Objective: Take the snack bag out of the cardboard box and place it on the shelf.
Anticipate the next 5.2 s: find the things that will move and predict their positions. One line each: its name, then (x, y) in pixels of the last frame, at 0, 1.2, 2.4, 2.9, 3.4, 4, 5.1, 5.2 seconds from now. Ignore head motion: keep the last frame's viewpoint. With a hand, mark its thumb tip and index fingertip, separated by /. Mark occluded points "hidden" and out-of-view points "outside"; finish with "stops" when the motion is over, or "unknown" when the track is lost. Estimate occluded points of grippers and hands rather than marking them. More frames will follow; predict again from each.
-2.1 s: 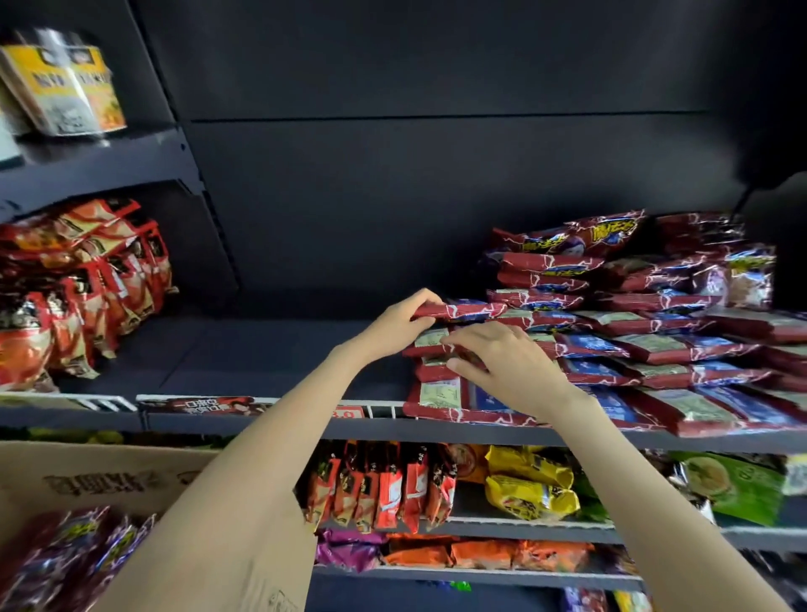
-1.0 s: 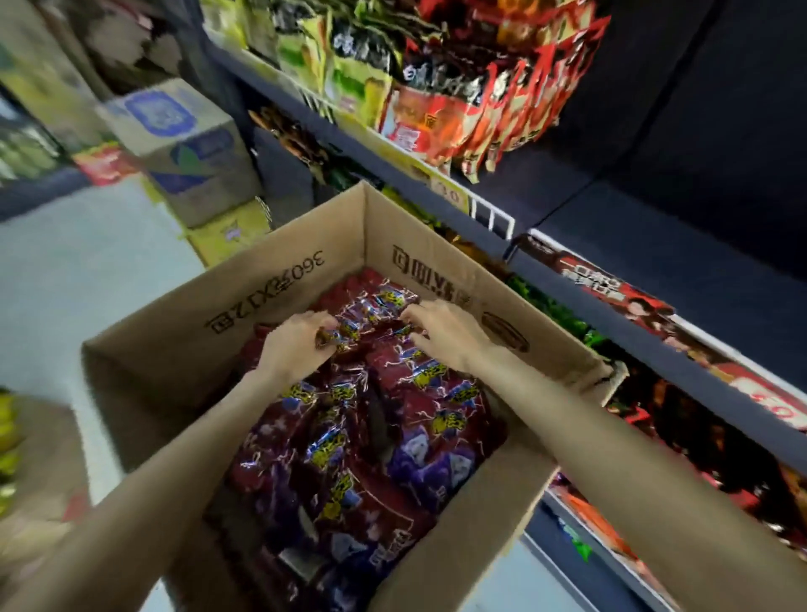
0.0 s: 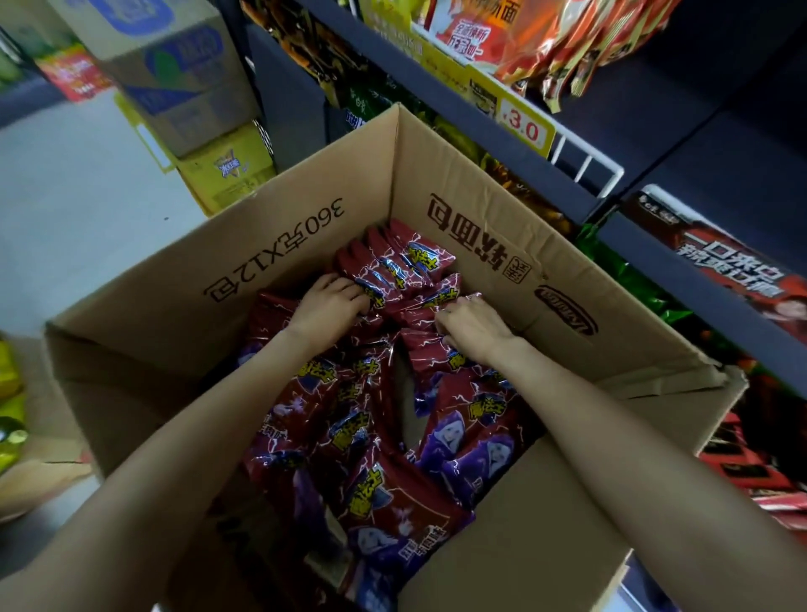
maroon and purple snack bag: (359, 322) outside outside outside stops
maroon and purple snack bag: (435, 322) hidden outside outside stops
maroon and purple snack bag: hidden hidden hidden hidden hidden (304, 377) (737, 353) outside
maroon and purple snack bag: hidden hidden hidden hidden hidden (439, 329) outside hidden
left hand: (352, 318)/(357, 311) outside outside outside (389, 324)/(394, 311) (320, 379)/(341, 336) (619, 274)/(588, 228) outside

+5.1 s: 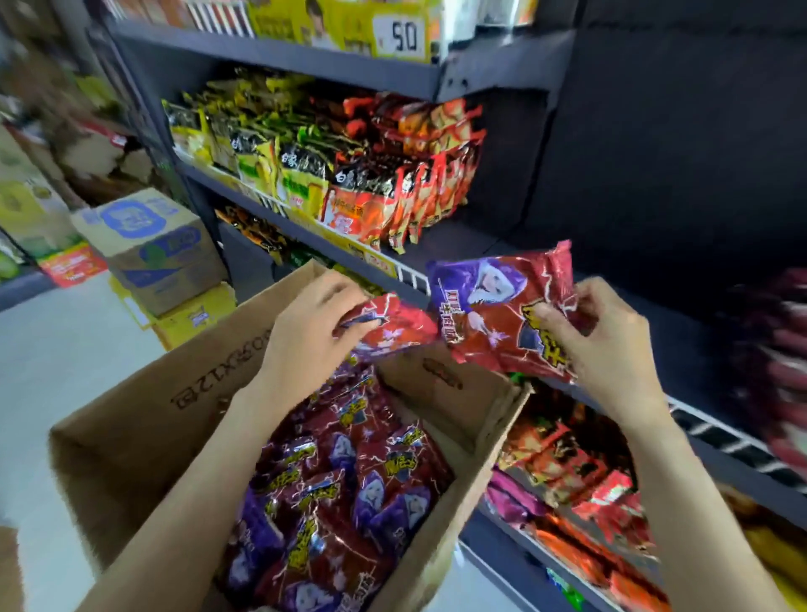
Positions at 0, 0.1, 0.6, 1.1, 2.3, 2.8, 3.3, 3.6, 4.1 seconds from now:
maroon and purple snack bag: (385, 328) (441, 294) (721, 219) outside outside outside stops
maroon and purple snack bag: (507, 310) (587, 285) outside outside outside stops
maroon and purple snack bag: hidden hidden hidden hidden hidden hidden hidden (243, 520) (251, 500)
left hand: (374, 316)/(360, 300) (425, 287)/(414, 270) (688, 211)/(707, 188) outside outside (666, 311)/(659, 316) (278, 493)/(286, 482) (235, 487)/(251, 465) (247, 518)/(274, 488)
right hand: (533, 302)/(556, 309) (618, 282)/(640, 291) outside outside outside (715, 327)/(702, 320) (406, 437)/(397, 427) (314, 435)/(316, 418) (303, 519)/(295, 485)

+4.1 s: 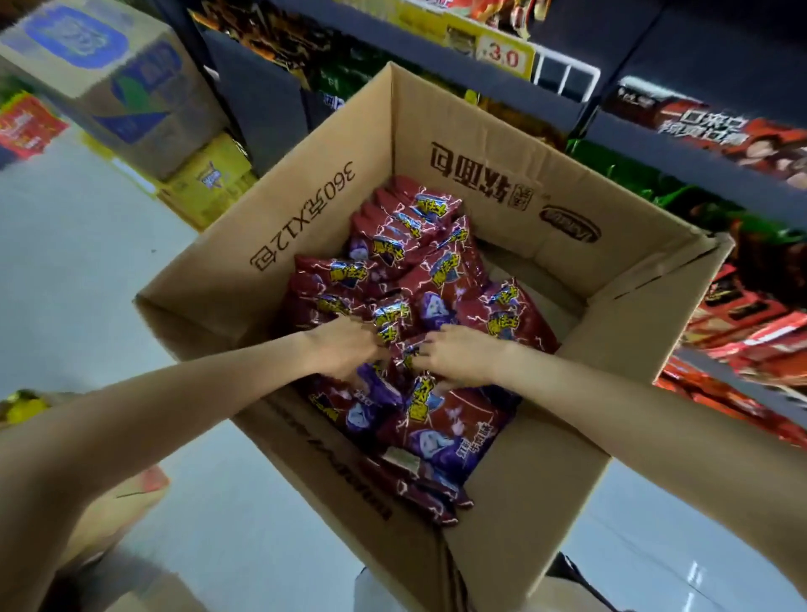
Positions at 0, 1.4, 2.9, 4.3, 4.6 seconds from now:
maroon and purple snack bag: (366, 372) outside outside hidden hidden
maroon and purple snack bag: (416, 360) outside outside hidden hidden
maroon and purple snack bag: hidden hidden hidden (495, 326) (476, 321)
left hand: (371, 390)/(386, 359) outside/(734, 13) outside unknown
right hand: (430, 386)/(409, 355) outside outside (487, 307)/(474, 297) (493, 298)/(487, 284)

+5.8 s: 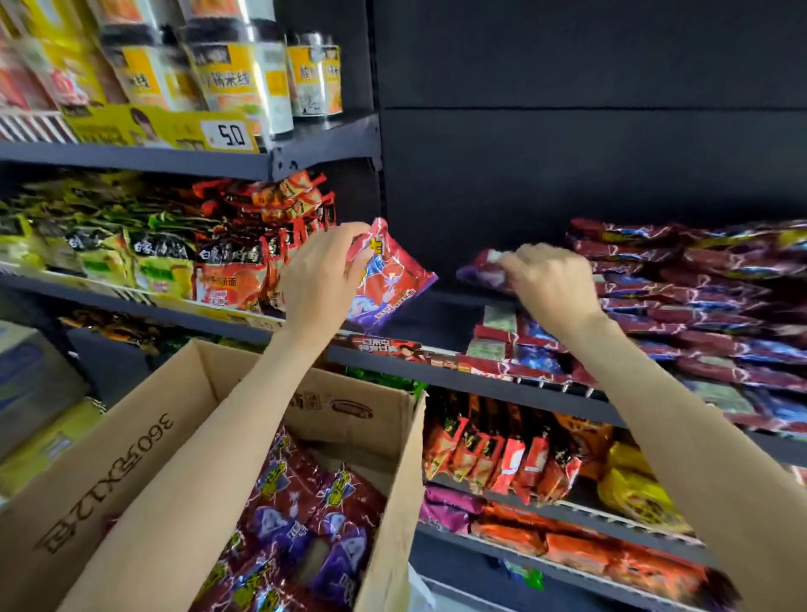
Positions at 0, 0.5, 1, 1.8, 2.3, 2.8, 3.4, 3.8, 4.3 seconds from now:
maroon and purple snack bag: (385, 278) (492, 249) (527, 286) (499, 285) stops
maroon and purple snack bag: (494, 269) (510, 305) stops
maroon and purple snack bag: hidden hidden hidden hidden hidden (121, 585) (127, 463) (257, 372) (395, 263)
maroon and purple snack bag: hidden hidden hidden hidden hidden (224, 547) (240, 446) (367, 368) (524, 215)
left hand: (369, 247)/(360, 228) (494, 219)/(494, 217) (539, 285)/(546, 282) (202, 555)/(210, 536) unknown
right hand: (529, 278)/(514, 270) (554, 309)/(520, 297) (532, 317)/(535, 312) (268, 538)/(271, 521) (242, 573)/(237, 554) (234, 566)/(234, 551) (283, 419)/(290, 407) (423, 348)/(429, 340) (555, 203)/(558, 191)

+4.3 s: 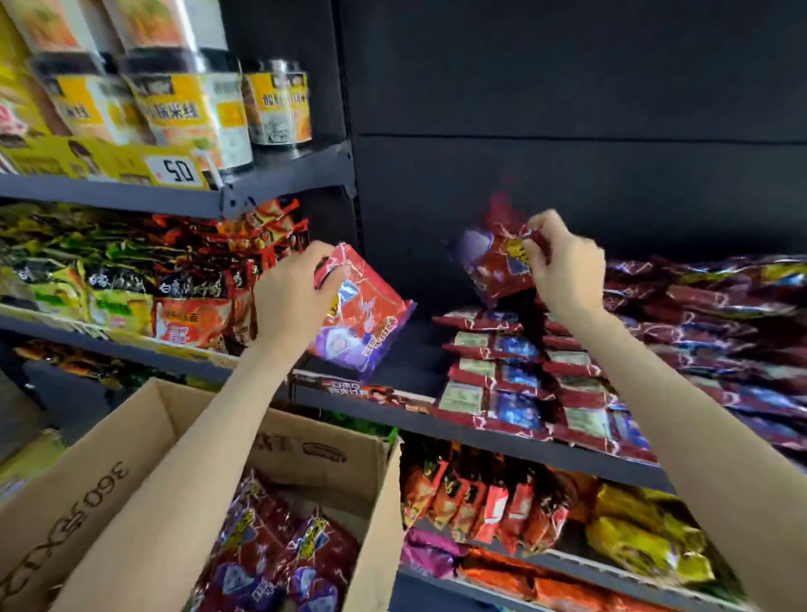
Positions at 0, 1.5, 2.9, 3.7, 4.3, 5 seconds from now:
maroon and purple snack bag: (356, 313) (489, 280) stops
maroon and purple snack bag: (497, 256) (491, 302) stops
maroon and purple snack bag: hidden hidden outside (105, 499) (347, 281) (430, 225)
maroon and purple snack bag: hidden hidden (240, 544) (235, 478) (497, 236) (493, 260)
left hand: (343, 263)/(328, 252) (355, 339)/(358, 349) outside/(142, 584) (99, 495)/(76, 443) (348, 271)/(345, 214) (426, 229)/(422, 193)
right hand: (531, 241)/(534, 228) (418, 338)/(416, 332) (250, 559)/(222, 553) (241, 466)/(268, 431) (504, 212)/(548, 181) (492, 261)/(483, 241)

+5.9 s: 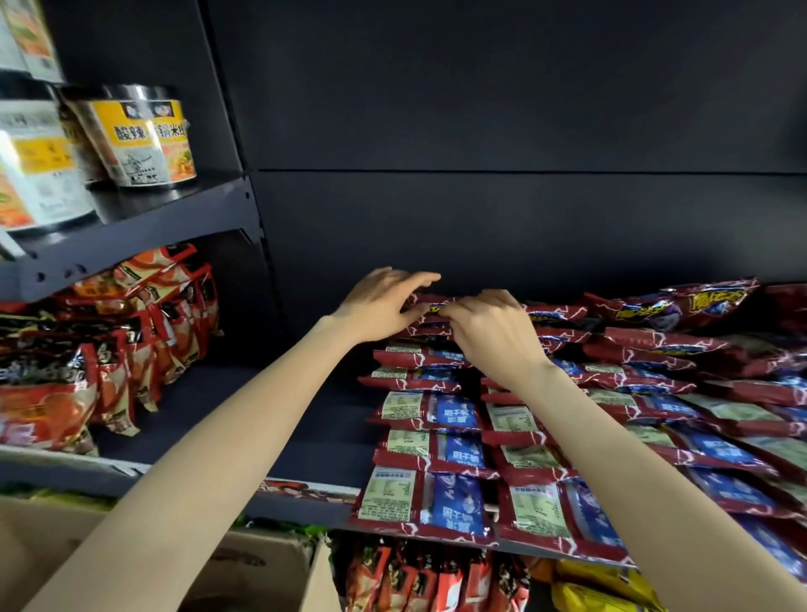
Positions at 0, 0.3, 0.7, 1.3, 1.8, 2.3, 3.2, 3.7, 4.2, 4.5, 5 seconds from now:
maroon and purple snack bag: hidden hidden hidden outside outside (77, 594) (298, 383) (371, 413) (381, 412) (381, 412) hidden
maroon and purple snack bag: hidden hidden hidden outside outside (217, 596) (328, 438) (341, 460) (376, 447) (376, 447) hidden
left hand: (427, 306)/(437, 274) (343, 362)/(350, 360) outside outside outside outside (213, 439)/(217, 399) (284, 463)/(310, 417) outside outside outside
right hand: (466, 324)/(452, 318) (414, 372)/(405, 363) outside outside outside outside/(139, 584) (314, 506)/(294, 474) (291, 514)/(298, 489) outside outside outside

